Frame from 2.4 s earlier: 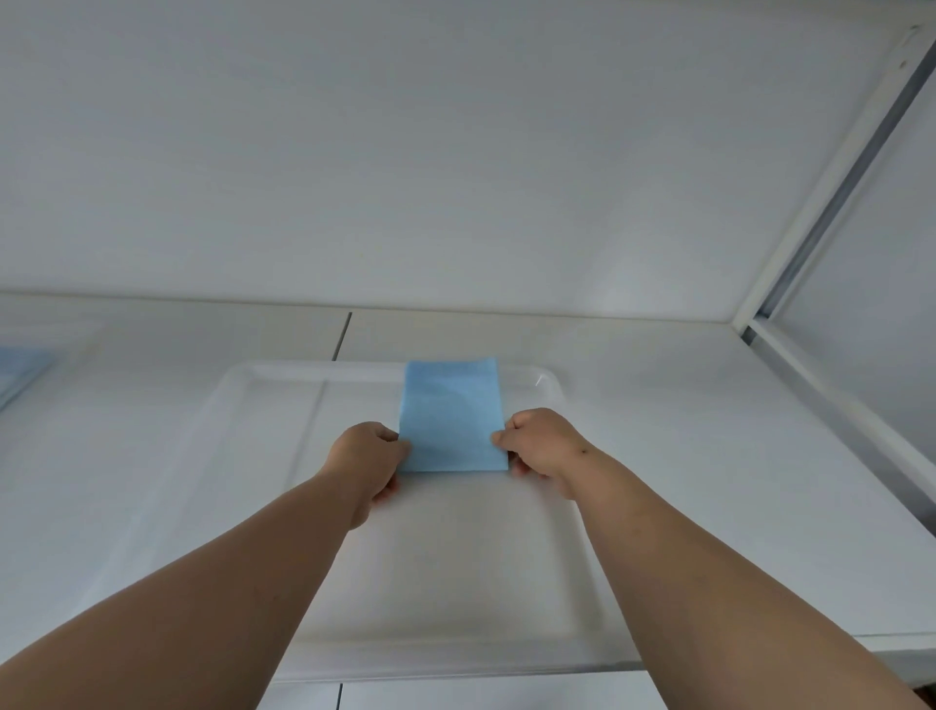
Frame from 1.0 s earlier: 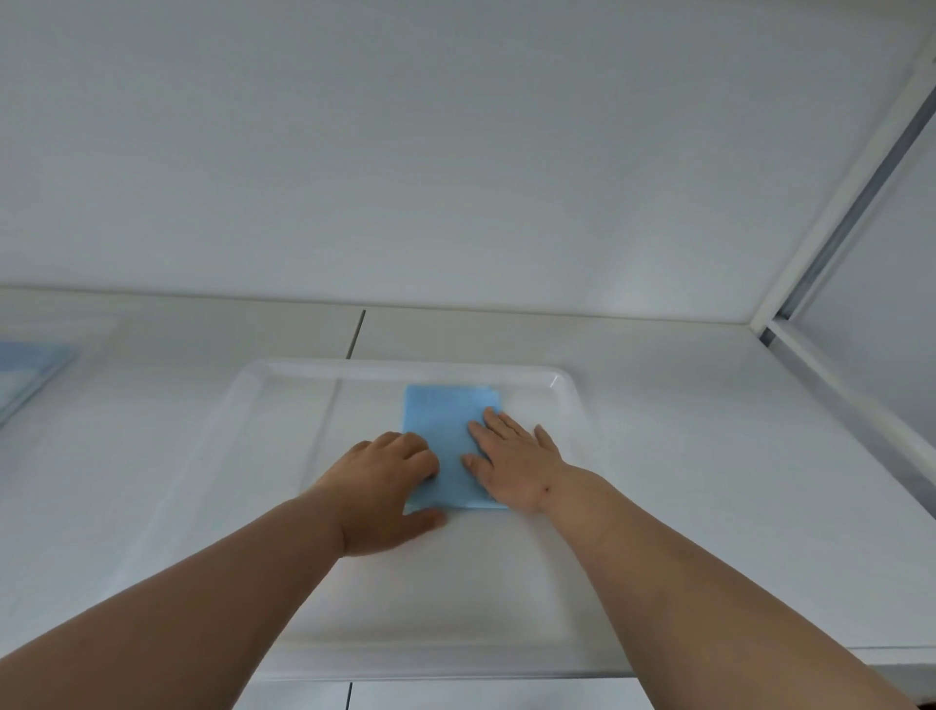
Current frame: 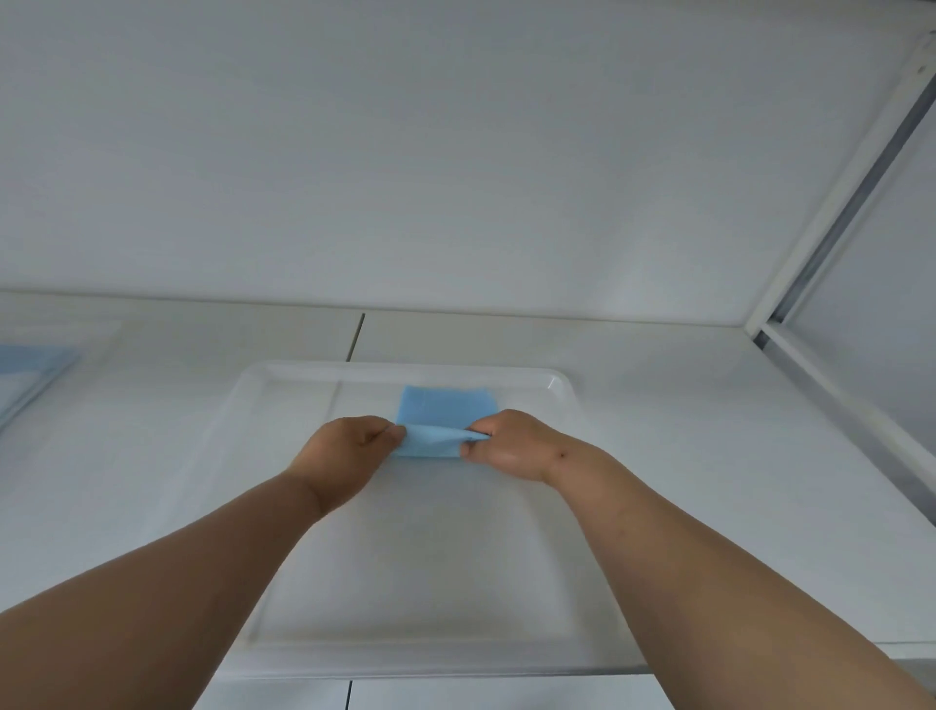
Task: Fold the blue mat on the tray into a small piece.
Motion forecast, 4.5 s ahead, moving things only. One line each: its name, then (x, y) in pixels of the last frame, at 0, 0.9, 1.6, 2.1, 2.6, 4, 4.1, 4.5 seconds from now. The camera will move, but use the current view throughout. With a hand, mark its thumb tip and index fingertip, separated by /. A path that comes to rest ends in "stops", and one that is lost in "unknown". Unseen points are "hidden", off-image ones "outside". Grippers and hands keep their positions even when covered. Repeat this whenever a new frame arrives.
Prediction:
small blue mat: (445, 423) (441, 448) (442, 459) (439, 462) (439, 464) (449, 475) (442, 475) (374, 495)
left hand: (397, 426)/(385, 459) (401, 424)/(393, 451) (386, 426)/(377, 439) (442, 456)/(426, 413) (446, 470)/(435, 419) (424, 454)/(410, 425) (417, 454)/(402, 414) (339, 480)/(357, 438)
right hand: (463, 444)/(473, 458) (477, 426)/(486, 447) (498, 437)/(501, 417) (446, 454)/(453, 413) (448, 457)/(453, 415) (465, 459)/(470, 426) (459, 454)/(467, 416) (380, 485)/(380, 471)

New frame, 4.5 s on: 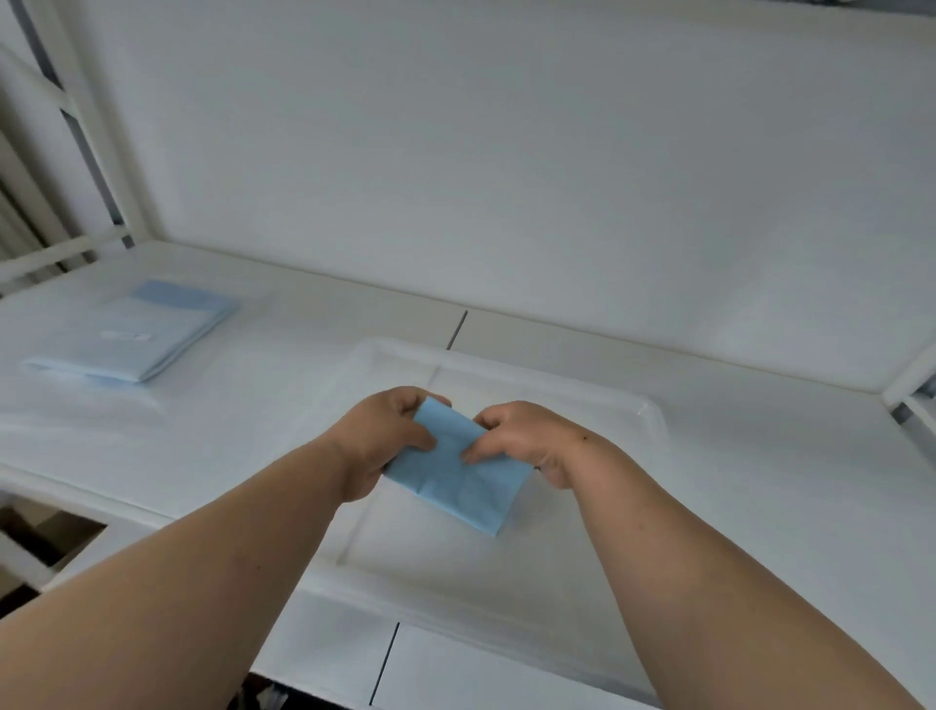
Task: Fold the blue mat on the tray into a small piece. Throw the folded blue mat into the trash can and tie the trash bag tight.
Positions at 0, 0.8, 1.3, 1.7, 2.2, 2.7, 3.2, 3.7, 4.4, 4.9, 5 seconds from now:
small blue mat: (456, 467) outside outside outside outside outside stops
left hand: (428, 448)/(449, 414) outside outside outside outside outside outside outside outside outside outside
right hand: (463, 460)/(463, 448) (56, 558)/(23, 563) (94, 661)/(84, 641) (157, 702)/(136, 700) outside outside (244, 692)/(261, 691) (259, 695)/(260, 702) (232, 700)/(236, 702) outside outside

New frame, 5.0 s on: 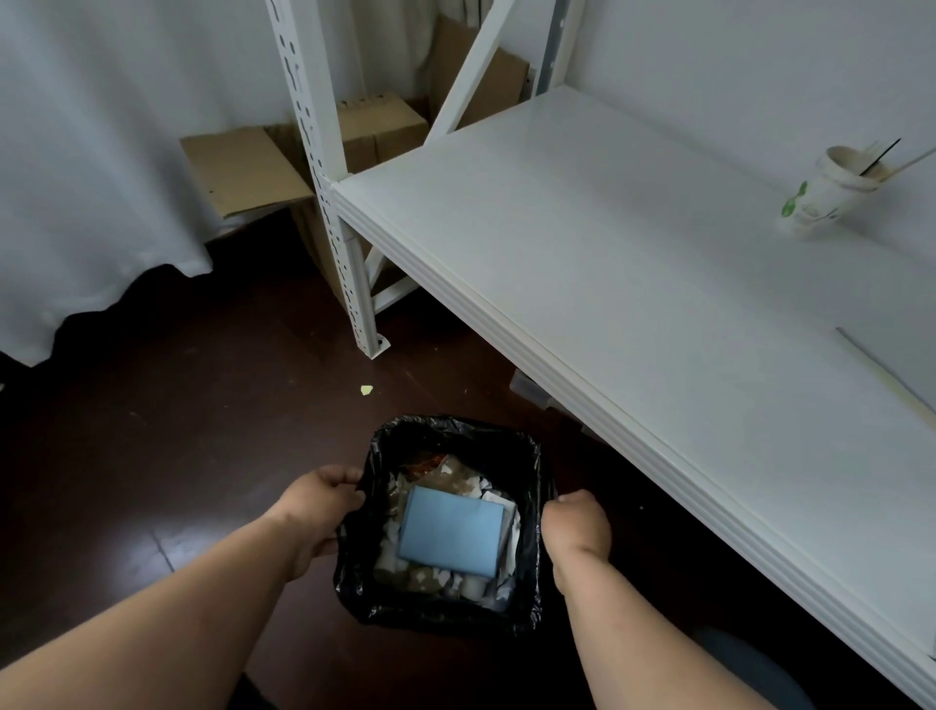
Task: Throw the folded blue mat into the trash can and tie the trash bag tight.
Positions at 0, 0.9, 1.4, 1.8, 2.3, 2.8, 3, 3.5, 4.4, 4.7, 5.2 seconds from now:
black drawstring trash bag: (443, 524) (479, 591) (509, 579) (509, 593) (544, 611) (572, 673) (566, 637) (537, 557) (518, 441) (514, 466) (508, 506)
white trash can: (443, 527) (448, 555) (455, 530) (457, 543) (447, 547) (469, 510) stops
left hand: (360, 498)/(375, 488) (323, 563)/(339, 574) (350, 547)/(340, 546) (342, 524)/(326, 548) (404, 498)/(399, 520) (406, 482)/(402, 501) (424, 502)/(425, 517) (402, 495)/(403, 516) (438, 462)/(454, 459) (447, 438)/(452, 450) (441, 395)/(437, 420)
right hand: (557, 508)/(551, 503) (549, 578)/(540, 571) (530, 542)/(535, 538) (526, 538)/(540, 555) (527, 536)/(528, 531) (546, 479)/(534, 479) (552, 467)/(545, 461) (556, 512)/(544, 507) (480, 433)/(465, 435) (512, 428)/(505, 445) (558, 387)/(550, 398)

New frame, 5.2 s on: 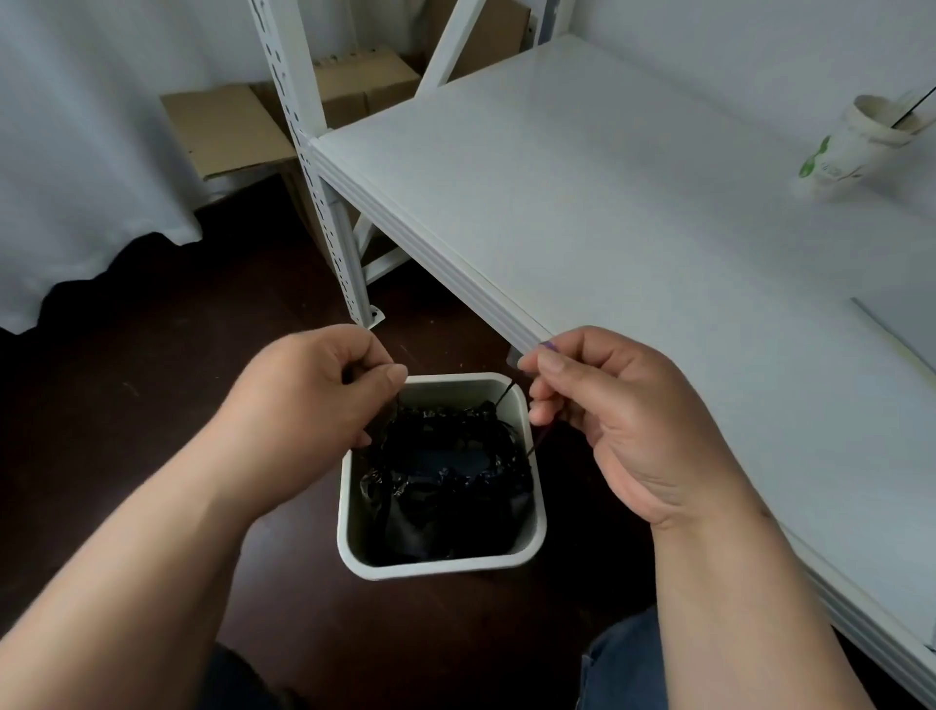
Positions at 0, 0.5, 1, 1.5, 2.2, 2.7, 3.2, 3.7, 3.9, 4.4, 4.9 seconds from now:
black drawstring trash bag: (443, 483) (437, 491) (432, 504) (436, 495) (433, 488) (439, 486) (434, 484) (435, 503) (431, 493) (420, 524) (426, 481)
left hand: (406, 364)/(401, 390) (451, 354)/(458, 353) (438, 394)/(473, 383) (429, 382)/(452, 377) (399, 391)/(422, 392) (350, 381)/(353, 382) (309, 414)/(321, 396) (451, 415)/(484, 415) (441, 372)/(457, 390) (452, 336)/(478, 342) (389, 354)/(409, 361)
right hand: (532, 355)/(522, 367) (429, 419)/(439, 338) (441, 378)/(438, 423) (455, 424)/(435, 417) (469, 396)/(453, 385) (505, 368)/(505, 406) (547, 423)/(557, 454) (466, 340)/(451, 392) (468, 370)/(453, 382) (426, 435)/(425, 440) (469, 407)/(444, 412)

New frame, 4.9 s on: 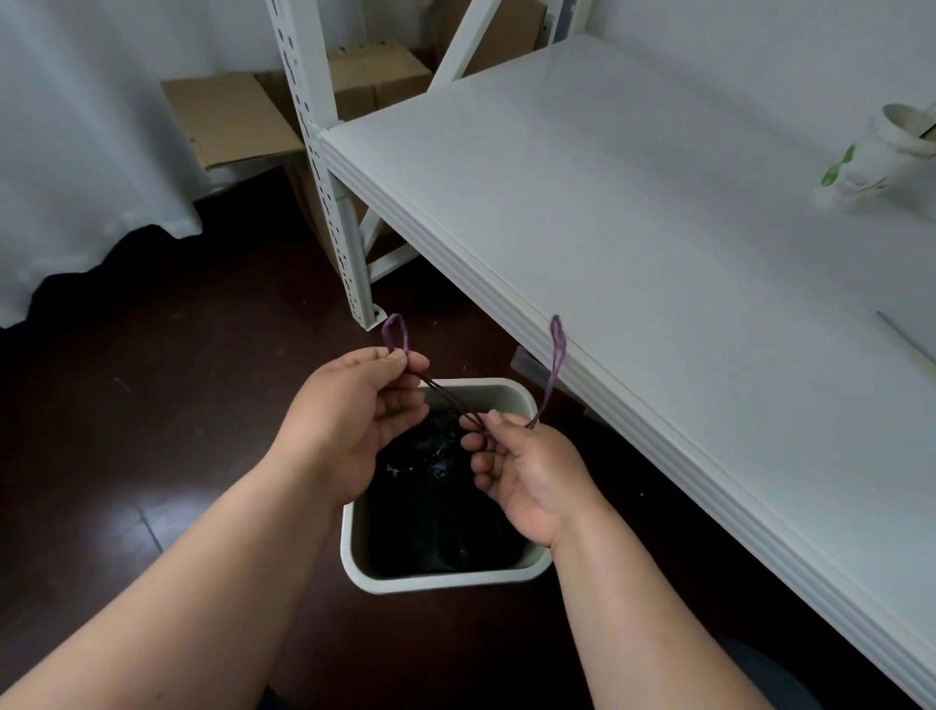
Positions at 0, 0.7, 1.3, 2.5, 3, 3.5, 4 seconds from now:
black drawstring trash bag: (439, 493) (437, 514) (434, 527) (447, 511) (450, 502) hidden hidden
left hand: (404, 358)/(425, 366) (456, 422)/(484, 431) (447, 449)/(459, 451) (396, 441)/(400, 447) (375, 388)/(392, 371) (365, 247)/(391, 229) unknown
right hand: (483, 415)/(457, 420) (471, 441)/(457, 437) (454, 434)/(465, 441) (483, 466)/(503, 496) (499, 432)/(524, 410) (460, 340)/(481, 285) unknown

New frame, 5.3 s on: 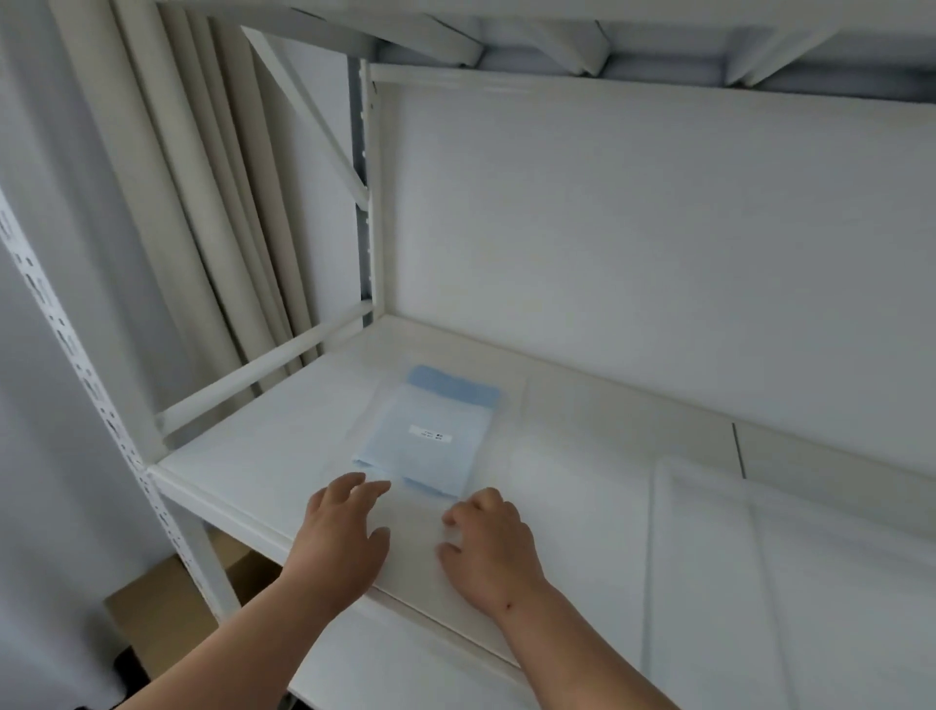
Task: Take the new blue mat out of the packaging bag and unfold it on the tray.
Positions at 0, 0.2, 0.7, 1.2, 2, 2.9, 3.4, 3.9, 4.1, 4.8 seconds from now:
blue and white mat: (430, 430) (430, 430) (440, 442) (442, 442) (438, 446) (459, 431) (452, 424) (439, 443) (421, 455) (444, 416)
clear plastic packaging bag: (426, 447) (426, 447) (435, 458) (438, 461) (436, 465) (460, 449) (458, 443) (456, 432) (448, 434) (358, 402)
left hand: (384, 521)/(385, 474) (392, 524)/(397, 483) (390, 520)/(383, 538) (384, 510)/(367, 497) (381, 531)/(376, 548) (363, 502)/(358, 534) (389, 500)/(392, 482) (375, 423)/(374, 418) (363, 434)/(386, 455) (363, 464)/(368, 455)
right hand: (444, 540)/(442, 516) (451, 526)/(447, 531) (455, 537)/(452, 555) (423, 536)/(423, 549) (442, 505)/(460, 515) (425, 515)/(427, 468) (444, 462)/(449, 456) (404, 468)/(431, 478) (387, 482)/(400, 479) (545, 378)/(526, 360)

